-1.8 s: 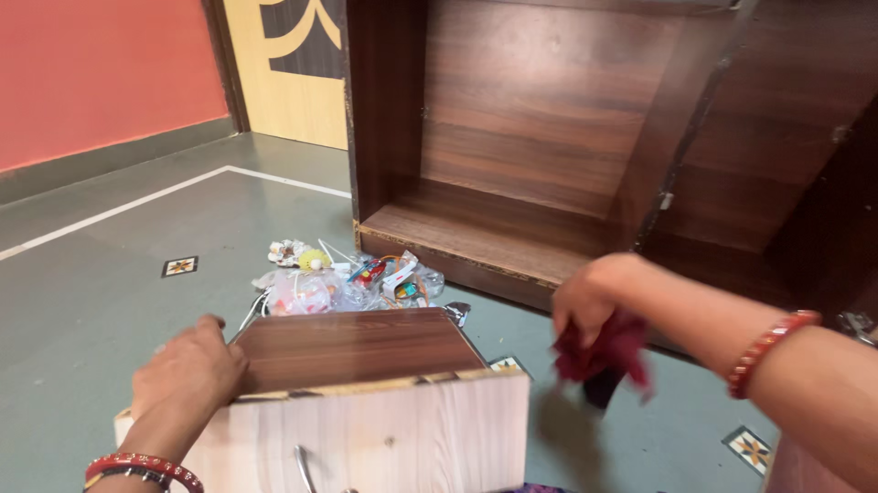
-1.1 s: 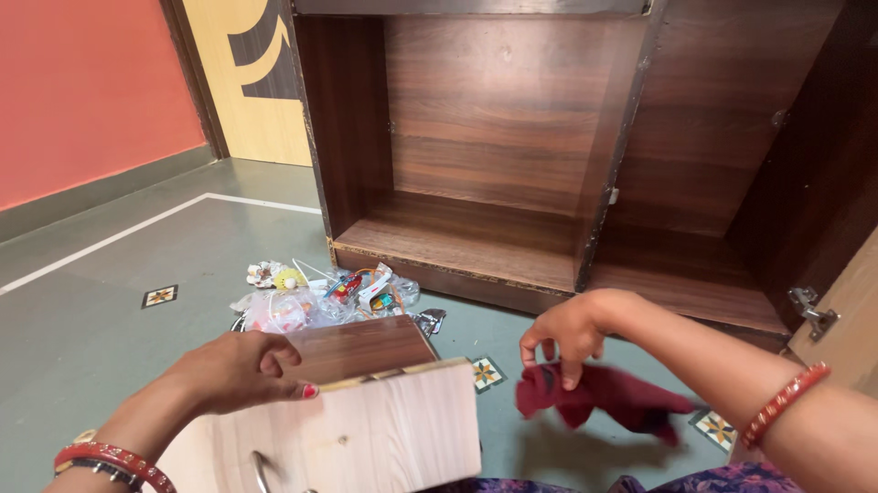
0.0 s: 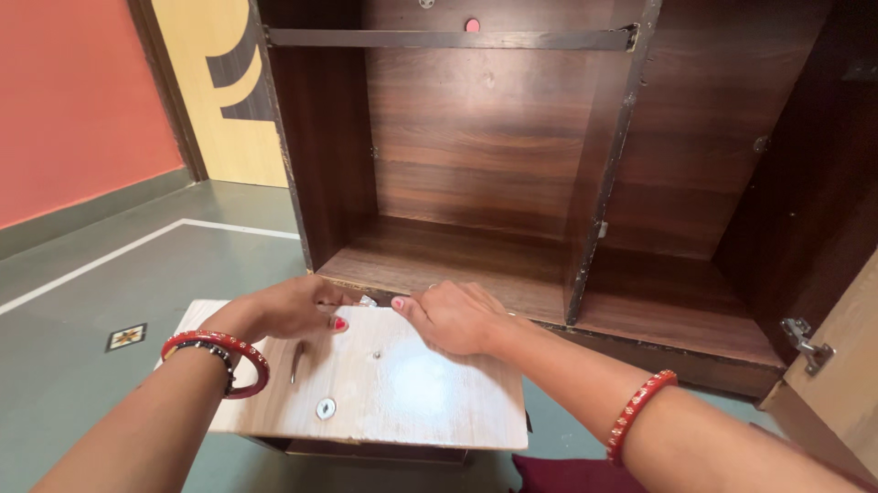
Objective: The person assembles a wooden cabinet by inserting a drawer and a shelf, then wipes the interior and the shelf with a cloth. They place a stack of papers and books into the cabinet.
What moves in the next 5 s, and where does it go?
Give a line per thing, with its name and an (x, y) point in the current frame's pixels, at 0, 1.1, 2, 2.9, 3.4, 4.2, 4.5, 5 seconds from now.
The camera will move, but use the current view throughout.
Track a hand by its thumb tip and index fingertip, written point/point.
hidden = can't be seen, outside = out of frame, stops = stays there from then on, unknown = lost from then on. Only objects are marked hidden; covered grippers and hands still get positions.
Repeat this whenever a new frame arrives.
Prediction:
wooden drawer with pale front: (359, 383) (373, 319) (426, 327) (479, 340) (441, 346) (439, 306) (439, 311) (441, 322)
left hand: (347, 328)/(352, 306) (290, 307)/(266, 315) (415, 309)/(412, 308) (485, 302)/(429, 314) (465, 347)/(420, 320) (451, 267)/(409, 282) (443, 267)/(419, 289) (419, 265)/(404, 285)
right hand: (397, 299)/(430, 329) (418, 256)/(438, 279) (488, 281)/(509, 315) (484, 402)/(468, 418) (464, 246)/(466, 266) (437, 260)/(460, 286) (451, 245)/(468, 276) (458, 254)/(482, 281)

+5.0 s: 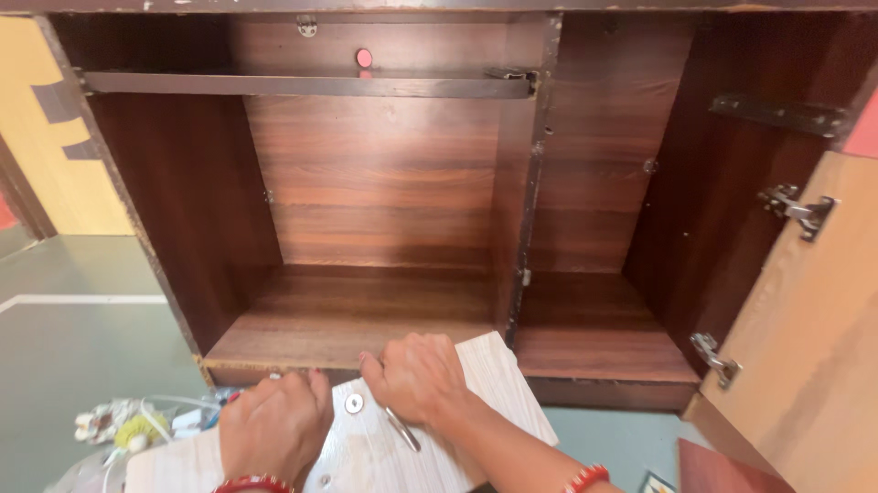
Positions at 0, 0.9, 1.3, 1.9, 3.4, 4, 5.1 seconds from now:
wooden drawer with pale front: (350, 445) outside hidden hidden outside outside outside

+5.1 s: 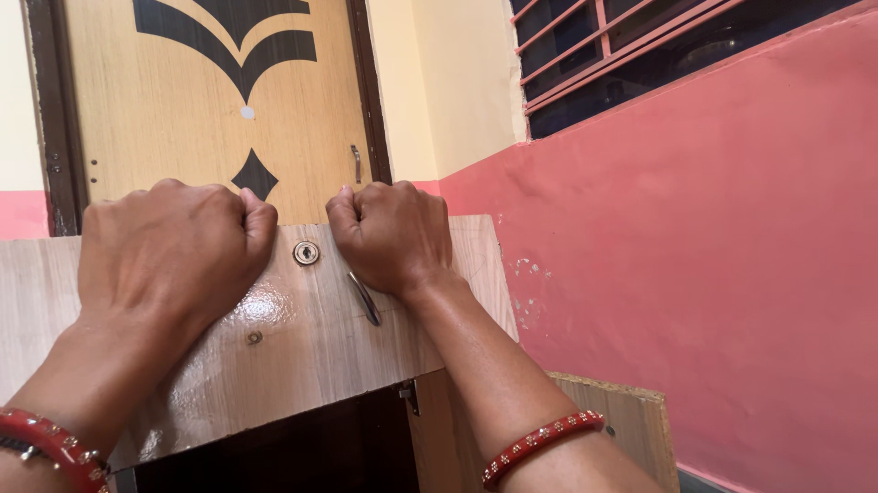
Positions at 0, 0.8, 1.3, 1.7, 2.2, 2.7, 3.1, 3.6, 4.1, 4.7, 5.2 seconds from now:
wooden drawer with pale front: (274, 336) (256, 335) (259, 333) (257, 345) (262, 348) (270, 343) (270, 337) (266, 333) stops
left hand: (255, 195)/(220, 266) (246, 195)/(224, 261) (251, 199)/(224, 273) (248, 228)/(231, 292) (258, 239)/(235, 301) (261, 246)/(237, 302) (265, 244)/(241, 301) (276, 254)/(246, 241) (301, 374)/(264, 277) (303, 359)/(276, 286) (254, 330)/(265, 280)
right hand: (339, 188)/(354, 229) (333, 186)/(356, 226) (334, 195)/(359, 240) (325, 213)/(346, 254) (335, 229)/(349, 269) (330, 231)/(346, 269) (326, 231)/(341, 269) (319, 238)/(324, 247) (307, 313)/(311, 285) (303, 307)/(305, 278) (324, 307)/(311, 283)

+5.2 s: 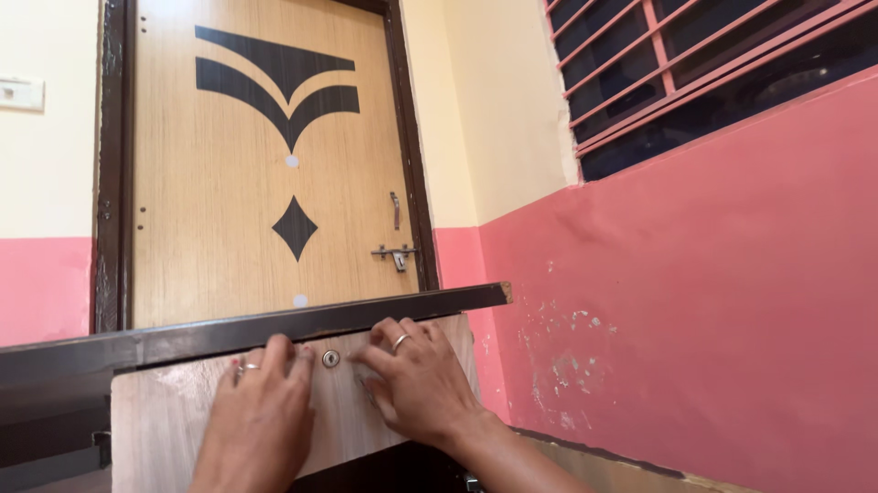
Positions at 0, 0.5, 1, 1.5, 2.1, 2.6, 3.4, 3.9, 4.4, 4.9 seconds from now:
wooden drawer with pale front: (305, 411) (296, 423) (283, 427) (296, 430) (290, 437) (283, 450) (299, 469) stops
left hand: (292, 408)/(305, 349) (265, 448)/(275, 386) (260, 454)/(262, 399) (297, 446)/(305, 408) (295, 492)/(308, 392) outside/(310, 483) outside outside outside outside
right hand: (370, 382)/(355, 353) (368, 419)/(350, 373) (349, 447)/(337, 375) (421, 404)/(392, 363) (402, 441)/(354, 403) (375, 460)/(372, 450) outside outside outside outside

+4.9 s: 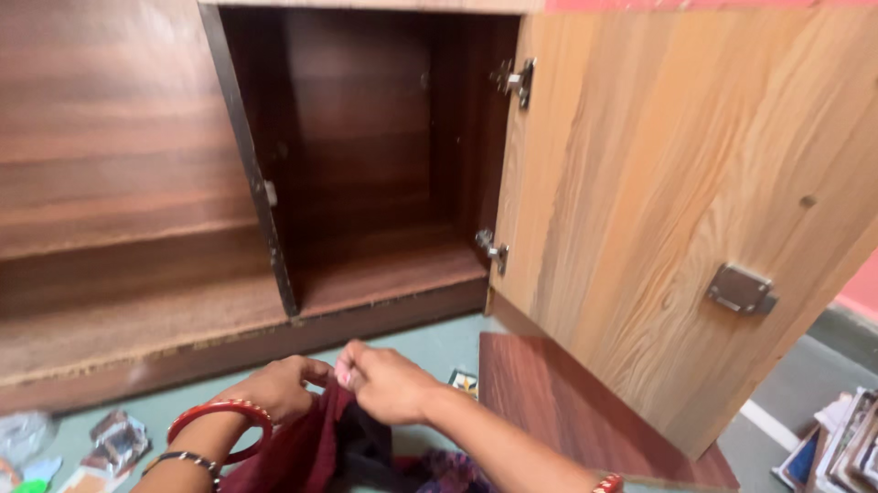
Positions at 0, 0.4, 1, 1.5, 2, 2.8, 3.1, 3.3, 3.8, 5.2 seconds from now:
maroon and black cloth: (318, 445) (443, 316) (367, 263) (370, 280) (388, 271) (416, 252) (411, 240) (394, 242) (361, 260) (422, 274)
left hand: (301, 406)/(334, 382) (361, 297)/(367, 301) (320, 212)/(313, 203) (339, 258)/(332, 244) (353, 253)/(345, 240) (348, 235)/(337, 237) (341, 230)/(332, 238) (339, 224)/(328, 236) (346, 237)/(324, 250) (361, 259)/(350, 286)
right hand: (347, 376)/(346, 379) (386, 172)/(382, 186) (412, 181)/(415, 163) (356, 270)/(361, 253) (364, 271)/(365, 257) (395, 254)/(400, 237) (392, 232)/(408, 215) (363, 238)/(379, 221) (319, 286)/(320, 263) (440, 299)/(415, 267)

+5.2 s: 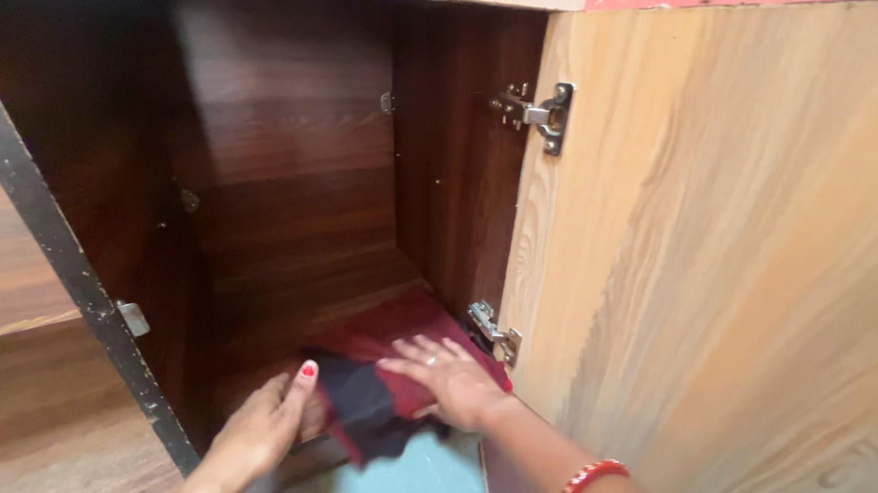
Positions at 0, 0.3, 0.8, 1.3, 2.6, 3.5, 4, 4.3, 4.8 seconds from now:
maroon and black cloth: (398, 377) (423, 365) outside outside outside stops
reddish-brown shelf board: (505, 472) (505, 472) (505, 472) (505, 472) (505, 472) (566, 485) (572, 488) stops
left hand: (306, 365)/(294, 394) (371, 366)/(349, 380) (552, 386)/(446, 327) outside/(771, 407) outside outside outside outside outside
right hand: (425, 409)/(387, 363) (460, 389)/(428, 365) (855, 418)/(759, 392) outside outside outside outside outside outside

